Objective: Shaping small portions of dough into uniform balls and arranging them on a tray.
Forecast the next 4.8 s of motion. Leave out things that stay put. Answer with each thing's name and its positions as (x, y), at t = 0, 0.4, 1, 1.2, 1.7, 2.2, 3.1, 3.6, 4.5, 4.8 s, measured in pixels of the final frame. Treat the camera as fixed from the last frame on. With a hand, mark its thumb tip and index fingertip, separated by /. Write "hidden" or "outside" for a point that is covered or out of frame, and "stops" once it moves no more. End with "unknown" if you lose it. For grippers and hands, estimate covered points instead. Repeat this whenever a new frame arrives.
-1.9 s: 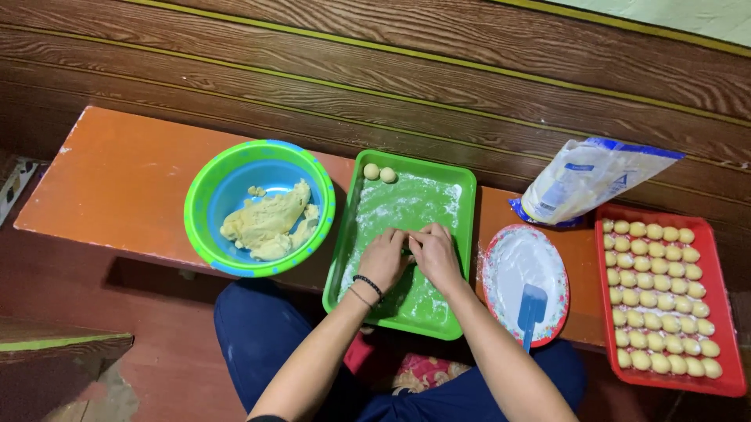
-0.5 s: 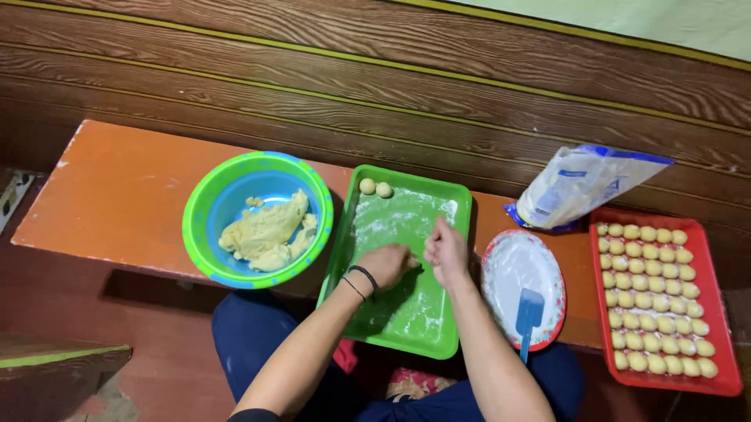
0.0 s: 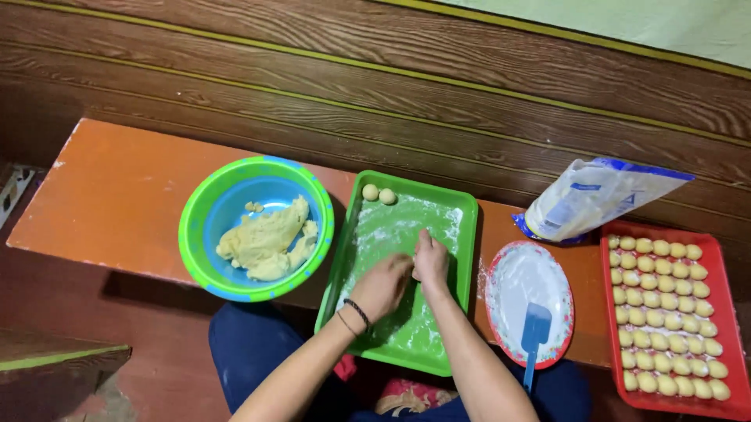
small yellow dough ball: hidden (413, 252) (422, 253) (422, 251) (422, 245) (426, 249) (434, 237) (445, 275) (449, 320) (434, 370)
left hand: (406, 276)/(408, 261) (404, 267)/(406, 262) (423, 259)/(413, 251) (422, 246)/(416, 251) (419, 264)/(417, 254) (427, 250)/(413, 249) (426, 228)/(414, 240) (436, 267)/(440, 273) (428, 288)/(453, 287) (409, 306)/(452, 274)
right hand: (425, 229)/(416, 250) (430, 218)/(421, 239) (440, 238)/(430, 257) (442, 227)/(430, 243) (435, 210)/(426, 227) (451, 232)/(438, 248) (455, 195)/(448, 198) (448, 277)/(427, 277) (443, 334)/(445, 288) (422, 371)/(426, 285)

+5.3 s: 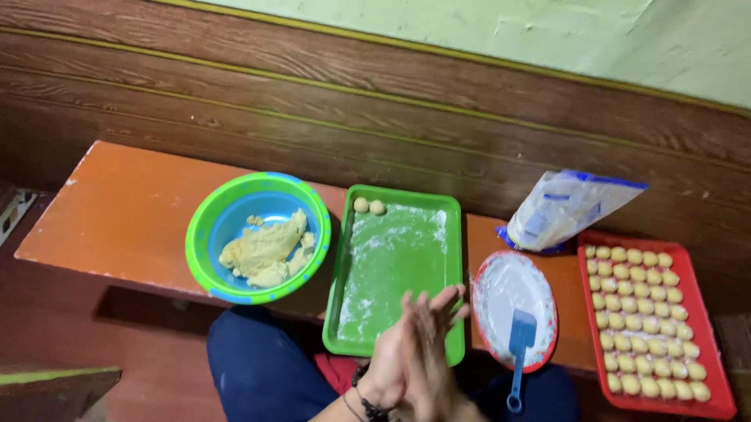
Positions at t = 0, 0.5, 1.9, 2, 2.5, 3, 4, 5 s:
left hand: (429, 320)/(453, 287) (398, 307)/(443, 308) (410, 323)/(420, 305) (406, 312)/(432, 310) (388, 297)/(407, 298) (407, 336)/(413, 322) (422, 363)/(419, 345) (421, 359)/(416, 342)
right hand: (395, 388)/(410, 305) (394, 372)/(396, 301) (397, 319)/(403, 269) (398, 315)/(402, 266) (375, 305)/(387, 252) (415, 240)/(414, 225) (446, 238)/(440, 223) (374, 279)/(374, 261)

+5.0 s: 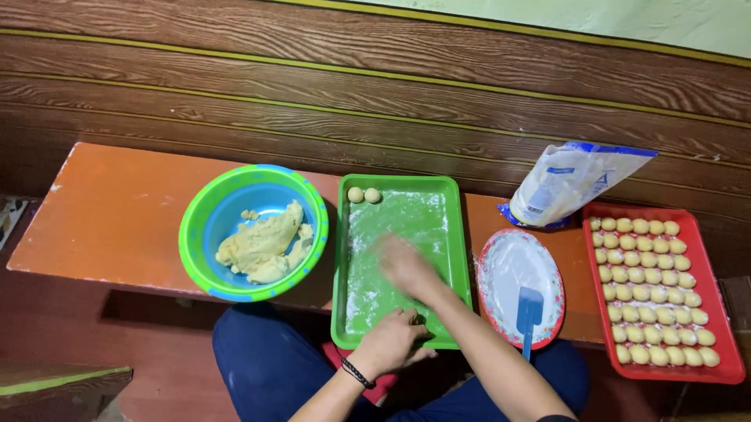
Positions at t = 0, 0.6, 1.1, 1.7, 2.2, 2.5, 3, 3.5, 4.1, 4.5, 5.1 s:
small yellow dough ball: hidden hidden hidden hidden (368, 286) hidden hidden hidden hidden hidden (390, 328)
left hand: (431, 352)/(424, 334) (424, 352)/(415, 342) (428, 352)/(417, 344) (413, 324)/(418, 311) (367, 262)/(373, 248) (387, 277)/(416, 255) (407, 306)/(435, 279) (405, 303)/(421, 282) (401, 317)/(435, 298) (360, 292)/(432, 281) (375, 282)/(409, 265)
right hand: (377, 272)/(376, 253) (375, 243)/(363, 213) (385, 279)/(367, 270) (417, 273)/(411, 253) (420, 282)/(409, 262) (378, 321)/(368, 276) (401, 312)/(399, 262) (390, 326)/(390, 266) (396, 311)/(389, 273) (366, 367)/(353, 343) (374, 335)/(371, 270)

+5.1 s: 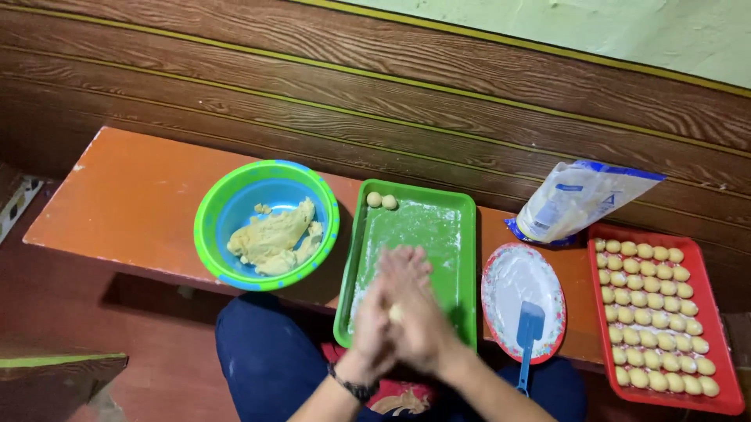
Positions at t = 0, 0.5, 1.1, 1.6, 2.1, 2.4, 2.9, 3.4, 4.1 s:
left hand: (384, 270)/(417, 259) (369, 284)/(395, 263) (401, 312)/(413, 302) (397, 303)/(409, 300) (376, 268)/(406, 252) (382, 288)/(434, 286) (394, 288)/(440, 289) (403, 279)/(432, 279) (404, 262)/(437, 261)
right hand: (383, 313)/(383, 255) (364, 311)/(356, 267) (392, 209)/(394, 189) (392, 205)/(394, 189) (368, 336)/(362, 285) (384, 332)/(381, 283) (378, 339)/(377, 282) (398, 297)/(400, 247) (407, 265)/(406, 230)

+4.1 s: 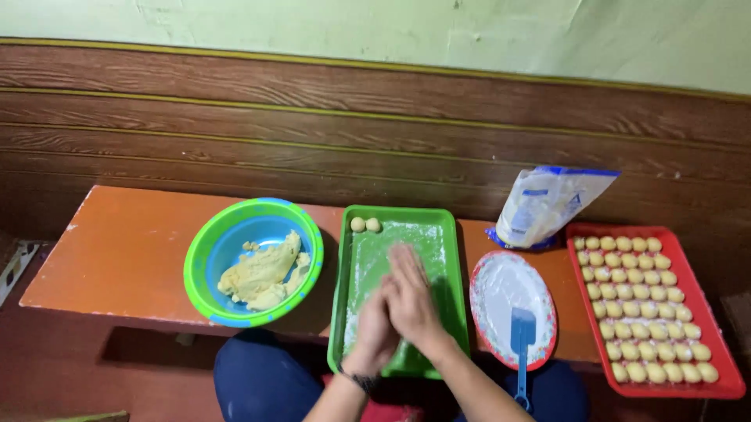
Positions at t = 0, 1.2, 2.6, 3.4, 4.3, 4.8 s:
small yellow dough ball: hidden hidden (385, 305) (385, 323) (373, 296) (375, 274)
left hand: (386, 280)/(419, 275) (371, 273)/(402, 266) (384, 283)/(398, 276) (375, 293)/(401, 278) (367, 270)/(377, 256) (347, 276)/(380, 265)
right hand: (385, 282)/(382, 250) (389, 288)/(386, 251) (416, 254)/(410, 250) (365, 319)/(359, 276) (422, 280)/(419, 255) (380, 335)/(365, 306)

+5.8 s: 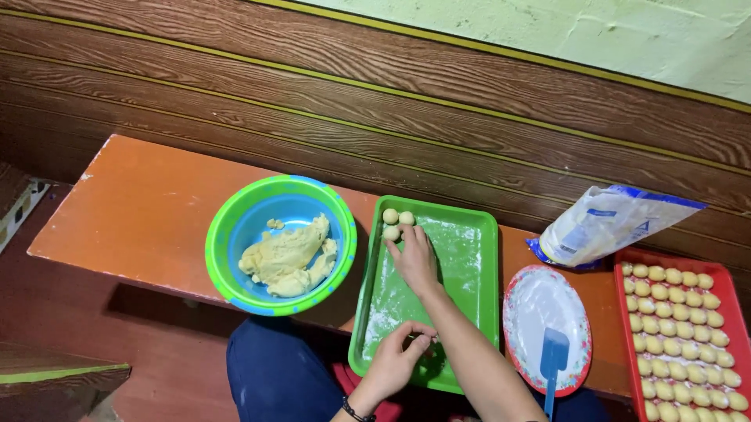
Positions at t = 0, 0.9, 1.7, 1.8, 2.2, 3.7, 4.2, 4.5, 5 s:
small yellow dough ball: (391, 233) (421, 217) stops
ragged piece of yellow dough: hidden hidden hidden hidden hidden (413, 255) (418, 327) (407, 331) (439, 364)
left hand: (426, 340)/(432, 336) (424, 343)/(430, 338) (269, 259)/(274, 255) (272, 258)/(276, 255) (274, 257)/(278, 250) (301, 267)/(301, 255) (339, 279)/(343, 261) (416, 346)/(411, 324) (431, 371)/(429, 363)
right hand: (388, 243)/(399, 230) (418, 226)/(425, 211) (322, 248)/(324, 247) (322, 246)/(324, 246) (325, 268)/(319, 250) (410, 260)/(418, 248) (431, 310)/(416, 310) (423, 315)/(417, 314) (428, 343)/(429, 348)

